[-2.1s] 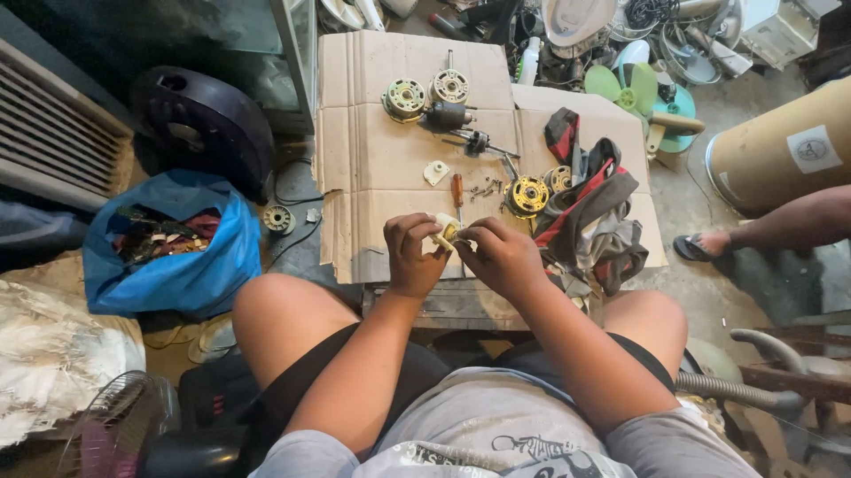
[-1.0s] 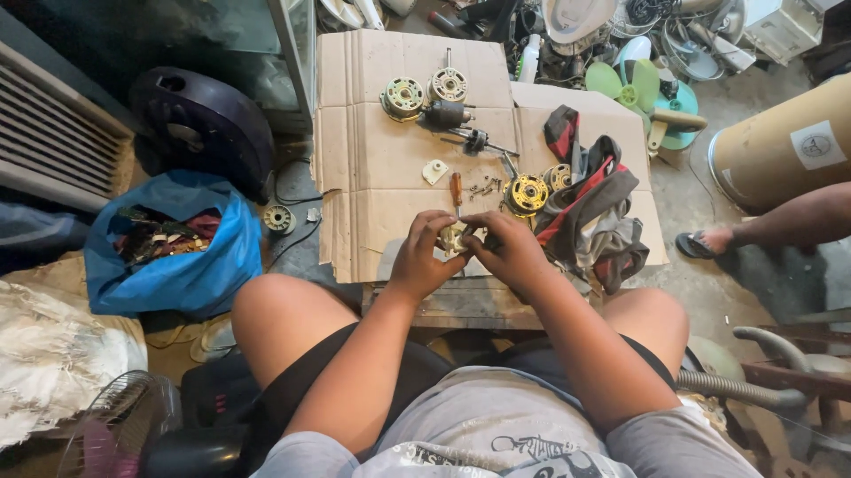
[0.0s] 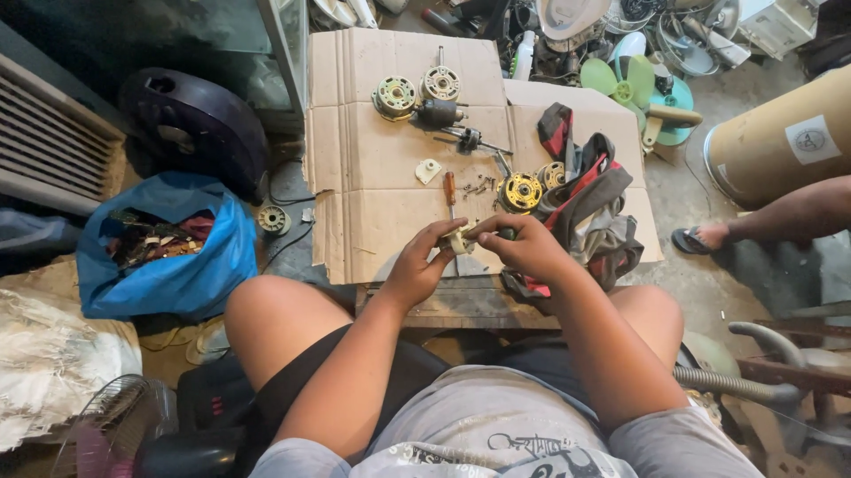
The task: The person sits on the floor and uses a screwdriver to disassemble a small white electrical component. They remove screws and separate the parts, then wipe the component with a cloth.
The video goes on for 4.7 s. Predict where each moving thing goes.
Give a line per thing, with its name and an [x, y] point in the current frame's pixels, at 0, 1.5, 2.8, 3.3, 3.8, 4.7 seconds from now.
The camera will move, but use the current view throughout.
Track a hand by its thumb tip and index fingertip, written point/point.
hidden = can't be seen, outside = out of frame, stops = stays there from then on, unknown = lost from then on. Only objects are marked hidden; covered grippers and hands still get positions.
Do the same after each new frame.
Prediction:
small white plastic gearbox housing: [459, 242] [456, 249] [457, 253] [460, 259] [443, 248] [417, 226]
green-handled screwdriver: [505, 234] [502, 243] [506, 248] [520, 239] [535, 230] [510, 209]
left hand: [457, 248]/[463, 219] [462, 255]/[465, 231] [449, 254]/[459, 227] [434, 244]/[472, 238] [424, 241]/[448, 227] [398, 219]/[421, 203]
right hand: [479, 243]/[470, 239] [472, 247]/[469, 242] [470, 246]/[473, 241] [474, 253]/[471, 241] [500, 236]/[499, 213] [493, 216]/[504, 196]

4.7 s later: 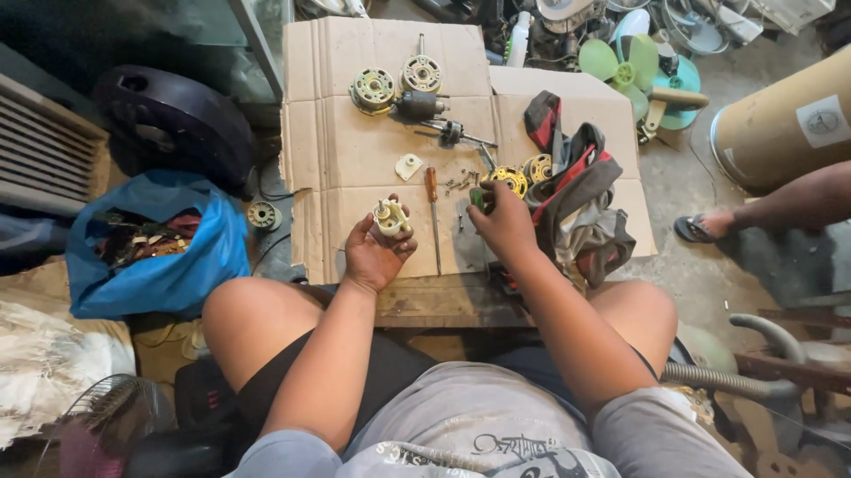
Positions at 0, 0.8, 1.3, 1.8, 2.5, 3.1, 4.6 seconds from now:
small white plastic gearbox housing: [391, 220] [388, 216] [393, 216] [396, 210] [415, 218] stops
flat white plastic gearbox cover: [408, 166] [408, 166] [407, 166] [418, 175] [446, 197] stops
green-handled screwdriver: [481, 203] [472, 236] stops
left hand: [370, 214]/[395, 197] [369, 211]/[396, 194] [374, 208]/[398, 208] [378, 207]/[393, 199] [411, 236]/[400, 208] [411, 243]/[399, 213] [403, 223]/[408, 211]
right hand: [471, 208]/[483, 187] [442, 187]/[443, 169] [423, 174]/[423, 161] [426, 188]/[426, 166] [443, 210]/[450, 183] [452, 212]/[459, 180] [458, 203]/[461, 188]

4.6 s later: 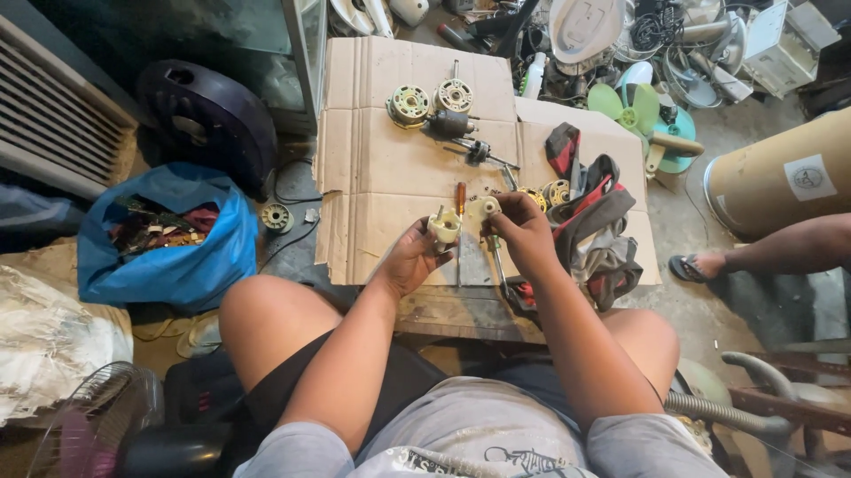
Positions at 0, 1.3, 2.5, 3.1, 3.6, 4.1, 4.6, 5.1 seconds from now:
small white plastic gearbox housing: [444, 227] [450, 234] [415, 213] [430, 216] [435, 237] [451, 242] [462, 245] [463, 245]
flat white plastic gearbox cover: [487, 207] [464, 209] [485, 256] [490, 258] [497, 262] [507, 257] [504, 261] [511, 259]
left hand: [434, 230]/[438, 220] [439, 239]/[445, 212] [388, 203]/[425, 205] [410, 212]/[437, 210] [450, 253]/[418, 217] [466, 250]/[444, 227] [474, 255]/[456, 230] [474, 256]/[461, 231]
right hand: [491, 215]/[494, 201] [475, 224]/[479, 211] [493, 262]/[494, 255] [493, 273]/[494, 266] [500, 269]/[501, 263] [509, 267]/[511, 260] [500, 276]/[507, 249] [507, 269]/[508, 254]

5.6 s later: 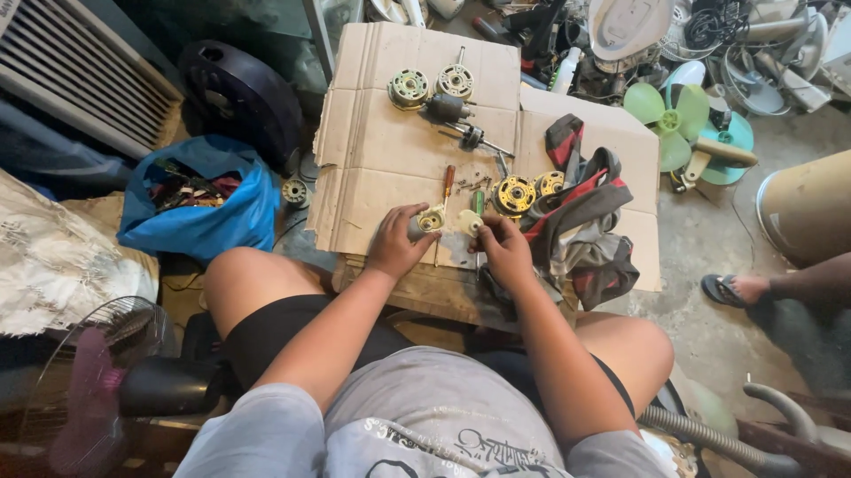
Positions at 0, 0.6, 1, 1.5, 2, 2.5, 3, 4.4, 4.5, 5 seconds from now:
flat white plastic gearbox cover: [469, 222] [437, 219] [433, 221] [437, 231] [480, 219] [450, 229] [440, 230] [429, 226] stops
left hand: [437, 234]/[424, 206] [432, 237]/[425, 204] [432, 237]/[425, 203] [429, 237]/[422, 204] [435, 235]/[421, 206] [440, 240]/[414, 222] [434, 240]/[411, 225] [433, 244]/[420, 208] stops
right hand: [482, 229]/[478, 220] [450, 231]/[444, 211] [447, 227]/[439, 209] [454, 231]/[449, 216] [488, 233]/[486, 208] [453, 246]/[463, 220] [438, 248]/[448, 213] [426, 241]/[439, 213] stops

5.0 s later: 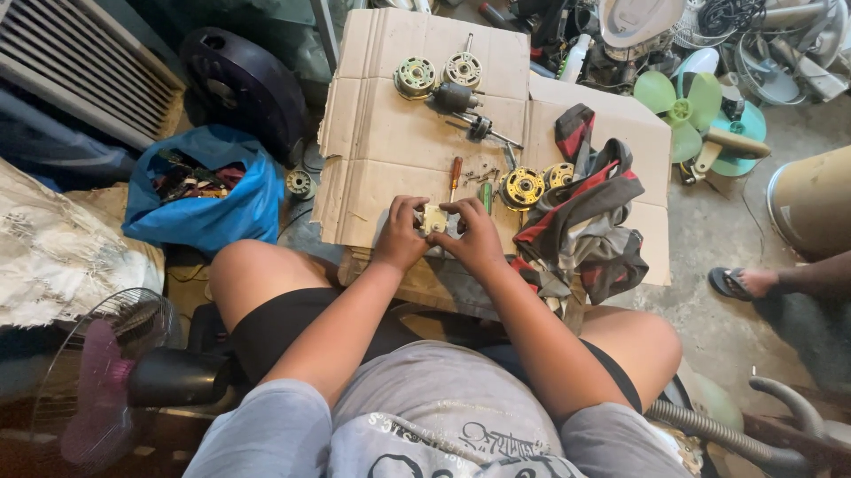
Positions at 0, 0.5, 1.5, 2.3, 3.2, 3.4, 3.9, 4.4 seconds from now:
small white plastic gearbox housing: [432, 219] [432, 217] [436, 222] [435, 213] [432, 220] [430, 216] [413, 198] [421, 202]
flat white plastic gearbox cover: [435, 218] [433, 214] [441, 223] [441, 214] [438, 217] [435, 214] [420, 195] [427, 199]
left hand: [436, 234]/[426, 201] [431, 235]/[426, 198] [438, 229]/[424, 207] [428, 213]/[427, 199] [440, 238]/[438, 211] [437, 231]/[430, 208] [416, 209]/[404, 193] [424, 216]/[411, 198]
right hand: [430, 235]/[444, 208] [431, 229]/[446, 206] [442, 232]/[444, 213] [443, 225]/[444, 203] [444, 229]/[446, 218] [442, 227]/[442, 212] [479, 211]/[491, 206] [470, 218]/[472, 217]

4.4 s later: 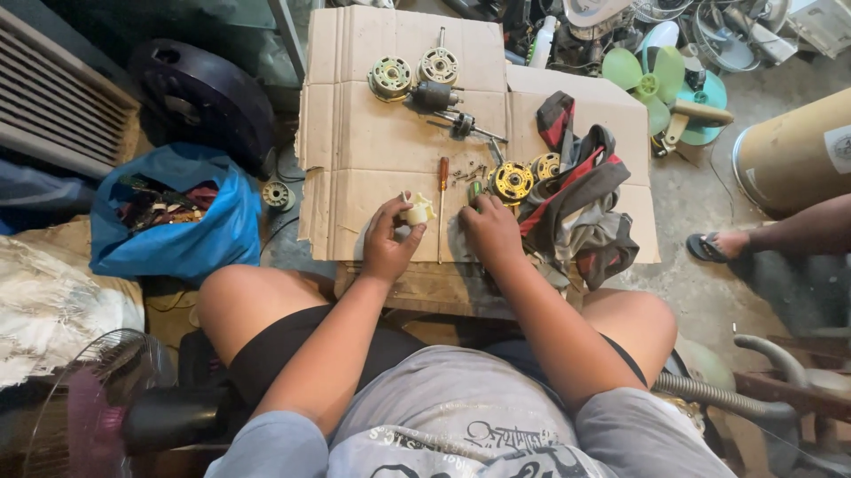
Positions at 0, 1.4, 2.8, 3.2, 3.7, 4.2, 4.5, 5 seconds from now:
small white plastic gearbox housing: [418, 211] [426, 220] [422, 212] [425, 215] [432, 219] [433, 223] stops
flat white plastic gearbox cover: [424, 207] [427, 218] [423, 208] [425, 212] [432, 217] [433, 220] stops
left hand: [422, 225]/[408, 208] [431, 233]/[428, 229] [427, 226]/[426, 219] [432, 227]/[415, 205] [438, 232]/[426, 212] [439, 239]/[430, 212] stops
right hand: [465, 219]/[468, 218] [459, 223]/[459, 217] [456, 181]/[456, 177] [455, 210]/[454, 202] [451, 212]/[449, 211] [450, 214]/[453, 221] [452, 218]/[451, 220] [455, 223]/[454, 221]

